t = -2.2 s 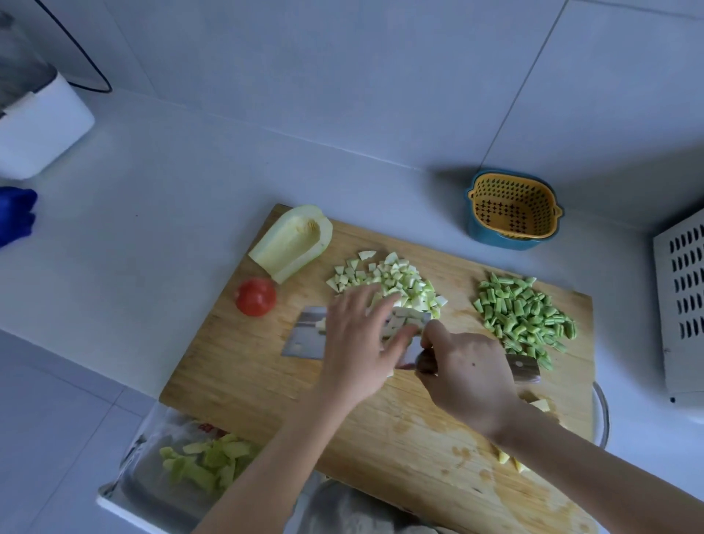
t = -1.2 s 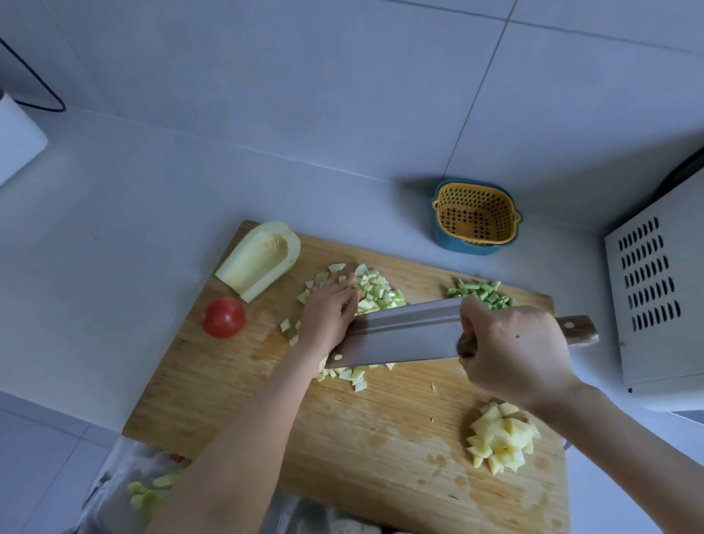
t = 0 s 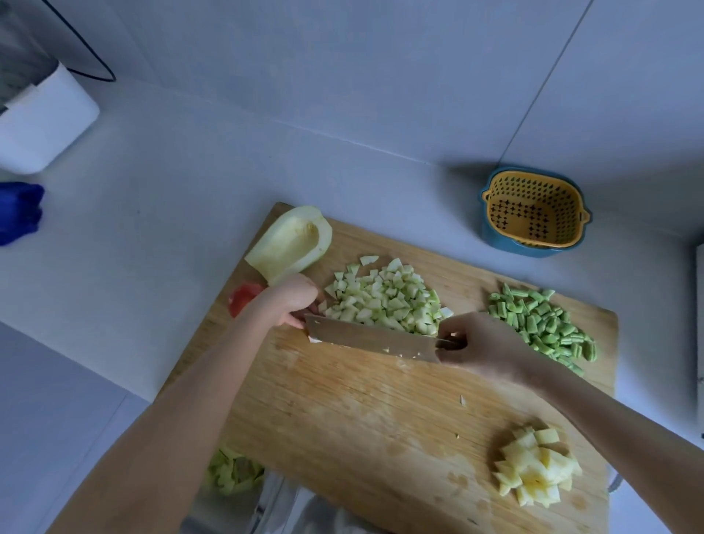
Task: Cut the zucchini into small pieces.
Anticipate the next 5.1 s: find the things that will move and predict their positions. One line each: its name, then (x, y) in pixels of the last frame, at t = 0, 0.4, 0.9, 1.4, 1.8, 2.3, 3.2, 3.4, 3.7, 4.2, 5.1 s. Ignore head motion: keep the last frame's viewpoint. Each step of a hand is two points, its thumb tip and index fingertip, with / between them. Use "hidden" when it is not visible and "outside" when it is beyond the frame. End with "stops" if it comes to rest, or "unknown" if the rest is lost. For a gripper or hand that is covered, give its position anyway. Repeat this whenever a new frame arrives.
cleaver with wooden handle: (391, 341) (399, 346) (408, 344) (432, 333) (426, 331) (480, 347) (386, 315) (378, 334) (380, 352) (373, 381) (324, 387)
peeled zucchini half: (290, 243) (290, 243) (290, 243) (290, 243) (298, 244) (294, 253) (252, 310) (242, 358) (275, 371) (319, 408) (325, 408)
left hand: (318, 296)/(326, 299) (323, 281)/(322, 299) (375, 325)/(346, 321) (352, 308)/(330, 312) (317, 247)/(285, 204) (309, 235)/(294, 212) (220, 322)/(221, 296) (214, 369)/(189, 345) (279, 405)/(255, 363) (345, 455)/(328, 393) (312, 414)/(274, 393)
right hand: (437, 356)/(442, 357) (457, 363)/(450, 359) (481, 357)/(470, 358) (507, 349)/(495, 349) (495, 365)/(485, 356) (473, 362)/(473, 349) (432, 383)/(436, 388) (425, 387)/(435, 396) (429, 399)/(436, 406) (429, 415)/(434, 430) (377, 404)/(393, 421)

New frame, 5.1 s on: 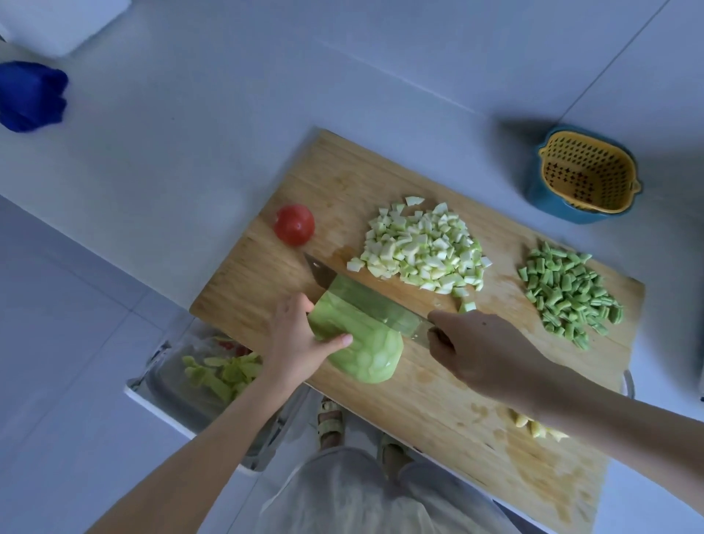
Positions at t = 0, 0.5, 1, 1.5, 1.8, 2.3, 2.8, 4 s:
cleaver with wooden handle: (377, 306) (369, 308) (382, 315) (367, 313) (366, 324) (360, 317) (372, 326) (372, 317)
right hand: (430, 326)/(444, 343) (410, 332)/(424, 345) (428, 347)/(385, 317) (411, 340)/(441, 371) (412, 347)/(435, 376) (413, 342)/(419, 359) (414, 367)/(400, 345) (417, 346)/(429, 361)

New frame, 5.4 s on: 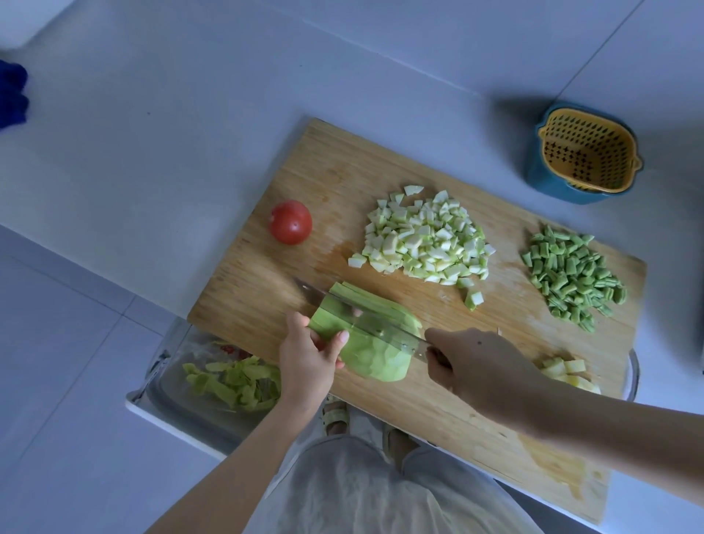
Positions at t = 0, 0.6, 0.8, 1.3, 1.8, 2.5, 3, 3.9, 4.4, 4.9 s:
cleaver with wooden handle: (375, 325) (387, 331) (392, 346) (385, 335) (376, 329) (396, 342) (399, 333) (390, 354) (378, 354) (377, 344)
left hand: (343, 328)/(318, 324) (347, 329)/(322, 328) (348, 330)/(321, 328) (347, 329)/(320, 329) (350, 326)/(319, 320) (358, 331)/(325, 322) (379, 316)/(360, 340) (353, 346)/(345, 351) (352, 350)/(352, 358) (350, 345)/(351, 353)
right hand: (430, 348)/(441, 363) (445, 372)/(470, 390) (452, 378)/(479, 400) (441, 359)/(461, 380) (430, 363)/(449, 377) (448, 382)/(474, 406) (454, 377)/(482, 404) (450, 386)/(472, 408) (439, 380)/(451, 398) (427, 359)/(442, 377)

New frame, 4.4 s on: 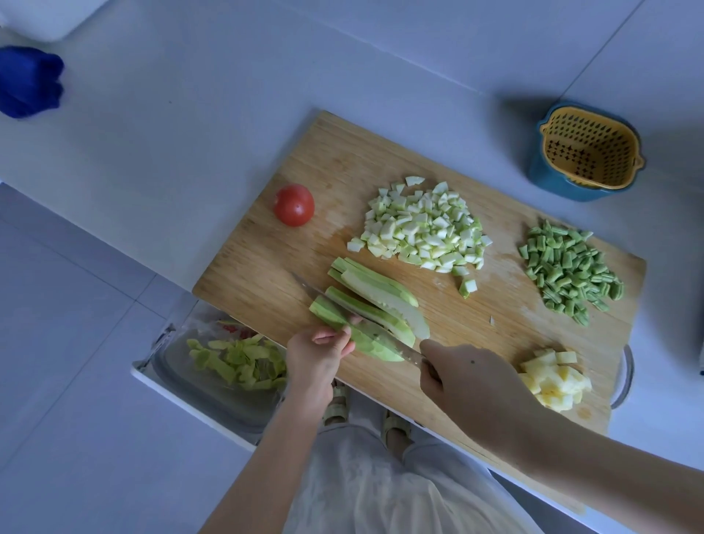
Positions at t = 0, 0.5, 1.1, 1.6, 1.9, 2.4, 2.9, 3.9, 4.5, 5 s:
cleaver with wooden handle: (366, 327) (367, 319) (362, 313) (411, 263) (416, 283) (487, 309) (439, 262) (444, 256) (424, 272) (412, 227)
peeled zucchini half: (370, 312) (368, 305) (369, 304) (377, 306) (372, 304) (375, 304) (376, 300) (392, 288) (350, 292) (365, 289)
pile of diced zucchini: (422, 228) (422, 228) (422, 228) (422, 228) (422, 228) (422, 228) (422, 228) (422, 228) (427, 228) (430, 212)
left hand: (345, 329)/(345, 337) (344, 324)/(345, 332) (341, 324)/(342, 329) (387, 278)/(334, 322) (368, 305)/(318, 320) (374, 295)/(326, 318) (375, 299)/(327, 310) (393, 256)/(356, 295) (374, 311)/(333, 303) (380, 311)/(348, 292)
right hand: (424, 354)/(434, 371) (414, 335)/(427, 352) (412, 342)/(431, 358) (470, 314)/(496, 333) (478, 327)/(503, 335) (481, 315)/(503, 327) (483, 306)/(506, 320) (489, 306)/(512, 320) (463, 303)/(488, 318) (452, 246)/(465, 261)

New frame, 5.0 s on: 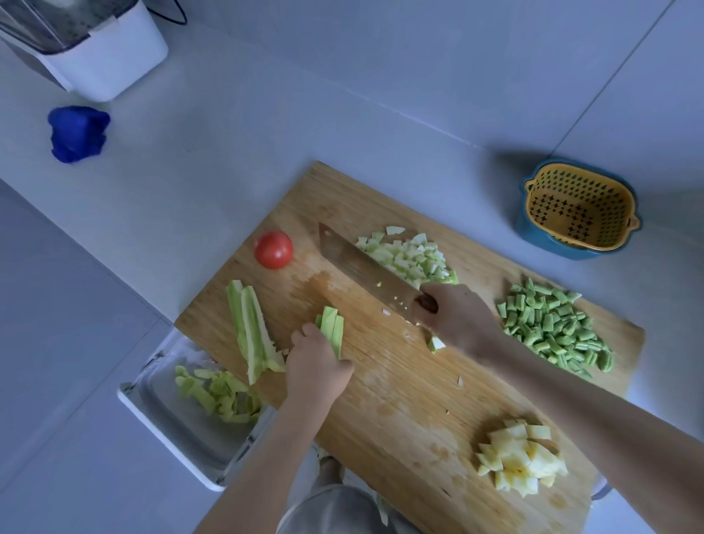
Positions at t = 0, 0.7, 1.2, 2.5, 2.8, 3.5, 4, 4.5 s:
cleaver with wooden handle: (377, 279) (410, 331) (404, 313) (410, 294) (413, 292) (387, 314) (374, 315) (364, 309)
peeled zucchini half: (328, 336) (331, 322) (315, 323) (323, 345) (323, 345) (342, 329) stops
left hand: (345, 358)/(316, 336) (346, 331)/(318, 312) (329, 338)/(303, 330) (366, 265)/(352, 263) (343, 225)/(336, 232) (348, 332)/(327, 307) (336, 325)/(330, 333) (326, 324)/(326, 331)
right hand: (416, 300)/(427, 316) (459, 362)/(478, 378) (454, 332)/(469, 343) (483, 318)/(484, 315) (490, 325)/(488, 322) (435, 343)/(447, 356) (424, 344)/(436, 362) (409, 339)/(419, 355)

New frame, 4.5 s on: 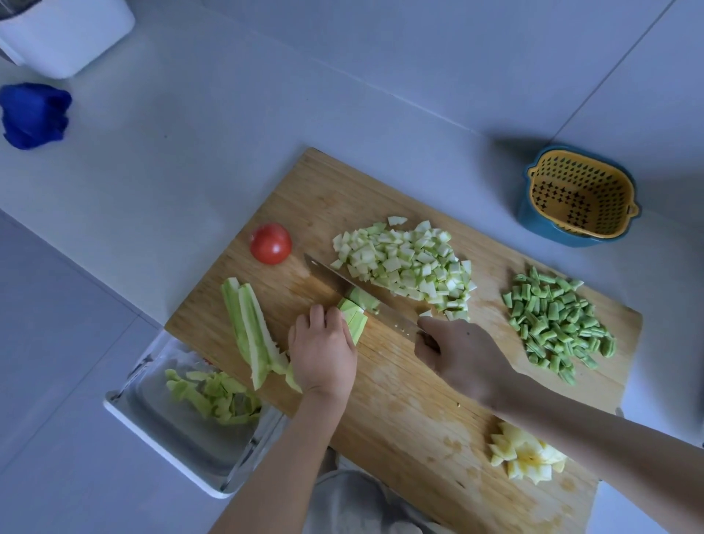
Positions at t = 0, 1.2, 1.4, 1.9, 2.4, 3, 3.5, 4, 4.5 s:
cleaver with wooden handle: (374, 305) (372, 310) (372, 318) (368, 318) (361, 317) (351, 313) (347, 314) (383, 284) (380, 288)
peeled zucchini half: (347, 326) (346, 325) (349, 325) (349, 327) (347, 329) (346, 330) (348, 335) (360, 318) (364, 310)
left hand: (331, 321)/(331, 329) (331, 314)/(326, 322) (331, 315)/(329, 317) (330, 317)/(329, 316) (329, 318)/(327, 316) (326, 327)/(327, 312) (331, 327)/(326, 315) (347, 314)/(346, 303) (342, 313)/(336, 311)
right hand: (422, 335)/(434, 351) (424, 345)/(436, 360) (426, 352)/(436, 368) (422, 352)/(432, 369) (414, 351)/(422, 366) (402, 344)/(410, 358) (403, 343)/(409, 357) (431, 315)/(439, 326) (432, 324)/(445, 336)

